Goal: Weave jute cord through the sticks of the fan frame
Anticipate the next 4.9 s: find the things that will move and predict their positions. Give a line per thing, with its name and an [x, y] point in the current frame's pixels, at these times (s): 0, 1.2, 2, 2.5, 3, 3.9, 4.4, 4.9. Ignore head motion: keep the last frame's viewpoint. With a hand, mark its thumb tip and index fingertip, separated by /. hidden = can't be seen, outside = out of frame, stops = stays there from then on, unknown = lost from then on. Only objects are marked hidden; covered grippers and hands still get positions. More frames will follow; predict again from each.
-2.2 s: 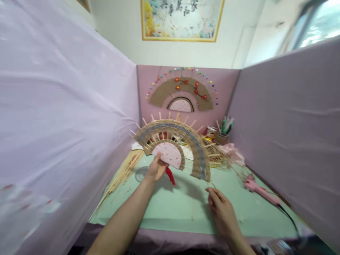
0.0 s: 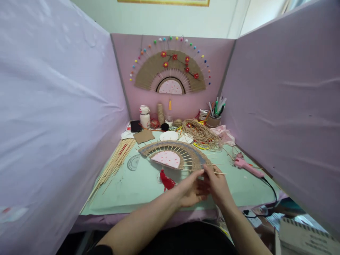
left hand: [201, 171]/[208, 184] [205, 169]/[207, 170] stops
right hand: [203, 164]/[204, 169] [217, 175]/[210, 182] [219, 182]/[211, 185] [216, 181]/[209, 180] [218, 177]/[212, 185] [214, 178]/[211, 190] [213, 183]/[211, 194] [213, 181]/[210, 186]

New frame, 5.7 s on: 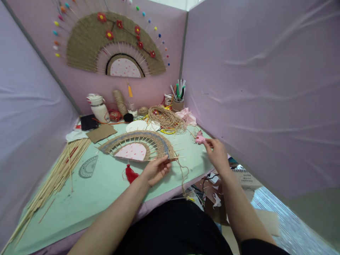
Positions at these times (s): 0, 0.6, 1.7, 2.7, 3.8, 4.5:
pink hot glue gun: [203, 140] [206, 139] [190, 181] [190, 181] [190, 181] [207, 150]
right hand: [204, 143]/[203, 141] [205, 139]/[207, 137] [198, 190]/[190, 185] [197, 189]/[193, 191] [197, 191]/[194, 194] [209, 156]/[207, 153]

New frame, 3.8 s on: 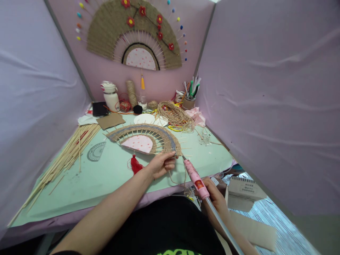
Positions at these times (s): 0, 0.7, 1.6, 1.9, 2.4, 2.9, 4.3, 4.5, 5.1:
strand of jute cord: [185, 175] [185, 175] [175, 159] [177, 164] [182, 161] [183, 159] [181, 158] stops
pink hot glue gun: [196, 179] [216, 152] [216, 149] stops
right hand: [202, 191]/[198, 193] [217, 158]/[214, 155] [170, 161]/[170, 162] [178, 167]/[176, 169] [183, 162]/[181, 162] [185, 159]/[183, 161] [181, 158]/[182, 153] stops

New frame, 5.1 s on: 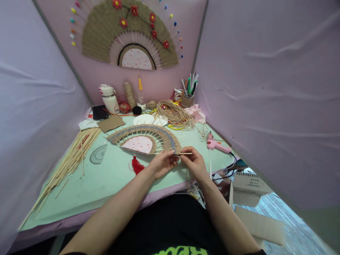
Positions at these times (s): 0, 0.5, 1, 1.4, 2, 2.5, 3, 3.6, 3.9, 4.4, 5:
strand of jute cord: [181, 157] [182, 157] [183, 156] [183, 156] [183, 157] [183, 158] [183, 163] [185, 162] [186, 160] [188, 153] [185, 153]
left hand: [175, 151]/[177, 152] [172, 146]/[177, 150] [174, 149]/[177, 151] [176, 152]/[176, 154] [175, 153]/[176, 153] [176, 153]/[176, 154] [176, 153]/[176, 154] [175, 153]/[180, 154] [175, 153]/[181, 154] [175, 154]/[180, 155] [180, 160]/[179, 160]
right hand: [180, 156]/[182, 153] [181, 156]/[182, 151] [183, 154]/[183, 152] [183, 155]/[182, 154] [183, 156]/[181, 155] [184, 156]/[182, 157] [183, 161]/[186, 153] [185, 160]/[186, 163] [189, 156]/[190, 156] [195, 147]/[194, 148] [187, 148]/[188, 148]

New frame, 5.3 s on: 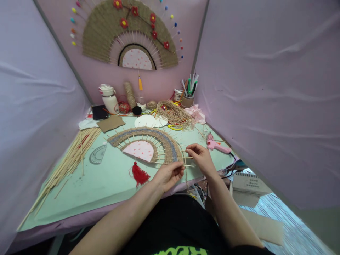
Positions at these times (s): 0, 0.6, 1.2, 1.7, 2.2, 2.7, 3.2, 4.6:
half-woven fan frame with blue stripe: [146, 145] [145, 146] [144, 147] [143, 148] [143, 148] [143, 149] [143, 149] [127, 119]
strand of jute cord: [185, 155] [184, 156] [184, 157] [187, 162] [185, 162] [180, 162] [178, 159] [167, 143]
left hand: [182, 163]/[182, 162] [180, 164]/[181, 164] [179, 170]/[179, 169] [177, 170]/[177, 169] [177, 172]/[176, 171] [177, 173]/[177, 171] [152, 165]/[159, 162] [115, 126]/[126, 121]
right hand: [187, 149]/[186, 149] [186, 150]/[187, 150] [186, 151]/[187, 152] [191, 158]/[192, 159] [189, 158]/[187, 160] [180, 160]/[180, 161] [180, 159]/[178, 156] [170, 141]/[174, 146]

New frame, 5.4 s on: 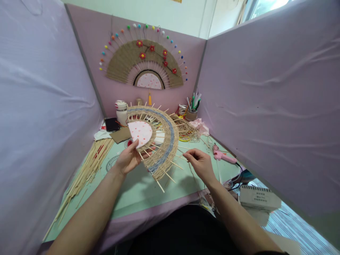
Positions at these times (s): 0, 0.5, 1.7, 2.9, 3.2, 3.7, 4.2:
half-woven fan frame with blue stripe: [152, 138] [150, 140] [156, 147] [155, 154] [154, 156] [157, 157] [157, 156]
strand of jute cord: [184, 154] [179, 158] [188, 158] [194, 157] [195, 158] [195, 157] [201, 159]
left hand: [139, 140]/[149, 137] [135, 139]/[143, 137] [139, 143]/[147, 141] [139, 148]/[145, 143] [138, 149]/[146, 146] [139, 150]/[148, 149] [141, 149]/[147, 147]
right hand: [184, 153]/[185, 157] [179, 157]/[181, 162] [188, 157]/[189, 161] [199, 153]/[199, 154] [199, 154]/[198, 157] [196, 155]/[195, 158] [209, 154]/[209, 156]

